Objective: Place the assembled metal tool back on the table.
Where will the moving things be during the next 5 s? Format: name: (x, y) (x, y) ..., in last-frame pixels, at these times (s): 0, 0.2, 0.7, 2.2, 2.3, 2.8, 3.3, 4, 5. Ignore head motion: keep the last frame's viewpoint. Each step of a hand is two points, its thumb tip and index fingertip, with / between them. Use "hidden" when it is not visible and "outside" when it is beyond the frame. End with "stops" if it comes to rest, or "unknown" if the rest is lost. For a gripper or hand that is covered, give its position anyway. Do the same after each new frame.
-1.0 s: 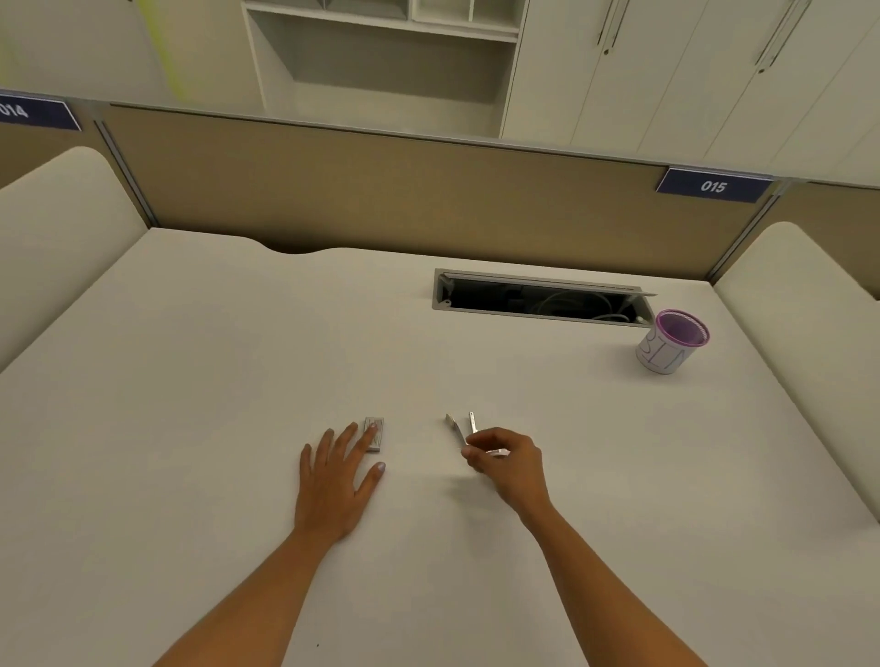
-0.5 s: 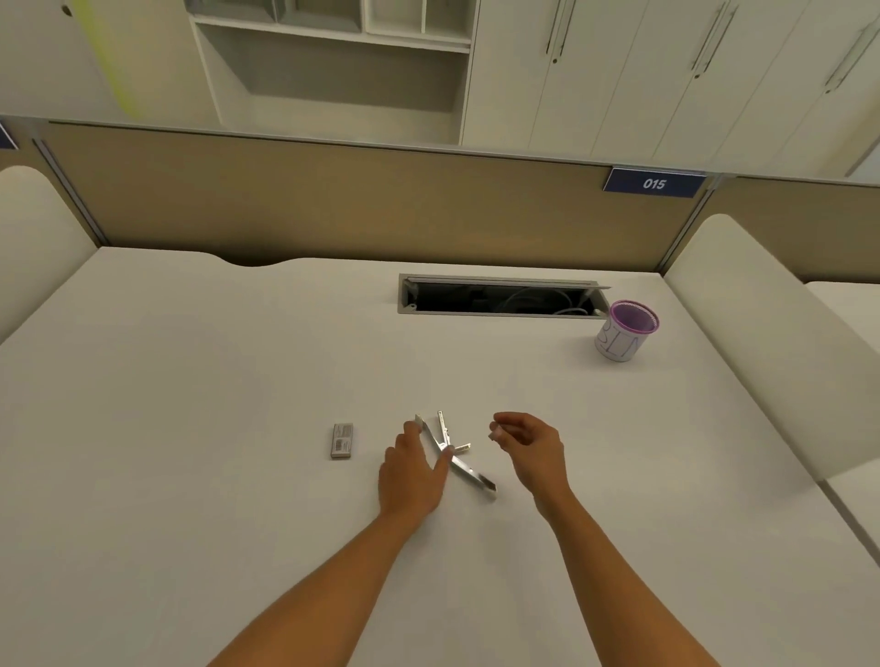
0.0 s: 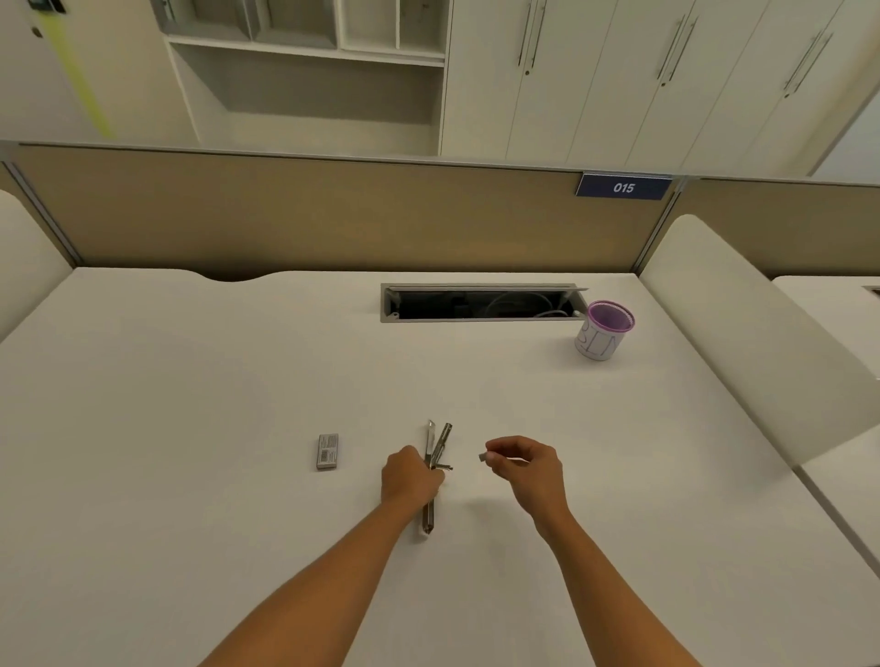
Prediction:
silver metal stapler: (433, 473) (432, 475) (430, 475) (416, 494) (417, 494) (420, 489) (418, 487) (419, 480) (413, 494)
small strip of staples: (484, 457) (468, 464) (440, 447) hidden hidden hidden hidden hidden hidden
left hand: (439, 474)/(426, 474) (434, 474)/(434, 484) (424, 477)/(438, 475) (409, 492)/(419, 482) (413, 491)/(422, 480) (412, 490)/(422, 477) (403, 496)/(418, 486) (402, 486)/(421, 480) (406, 464)/(433, 471)
right hand: (488, 457)/(487, 448) (478, 464)/(473, 455) (447, 442)/(454, 422) (433, 471)/(435, 450) (434, 472)/(434, 451) (453, 459)/(442, 434) (478, 470)/(443, 453) (441, 454)/(477, 428) (383, 529)/(396, 466)

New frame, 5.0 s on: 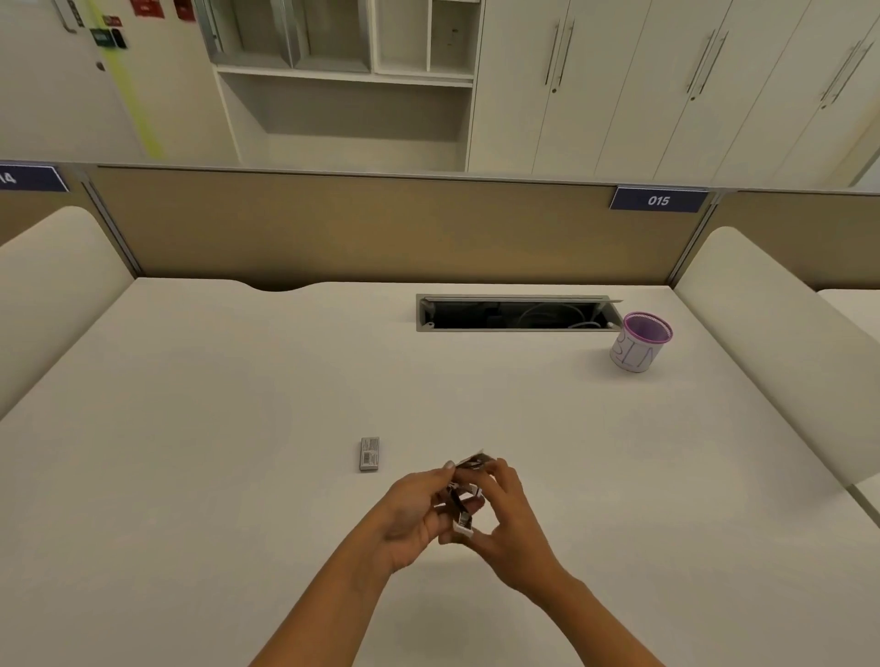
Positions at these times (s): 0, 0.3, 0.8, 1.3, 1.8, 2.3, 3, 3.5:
silver metal stapler: (465, 492) (484, 468) (503, 460) (524, 454) (522, 459) (507, 445) (527, 423) (511, 441)
left hand: (455, 465)/(480, 473) (460, 466)/(482, 476) (501, 482)/(499, 479) (510, 477)/(517, 480) (525, 481)/(528, 483) (511, 473)/(505, 471) (419, 464)/(401, 432) (405, 489)/(365, 449)
right hand: (435, 526)/(445, 466) (470, 475)/(465, 455) (536, 439)/(473, 431) (545, 446)/(490, 430) (528, 442)/(507, 447) (494, 452)/(491, 444) (514, 423)/(527, 431) (505, 455)/(519, 453)

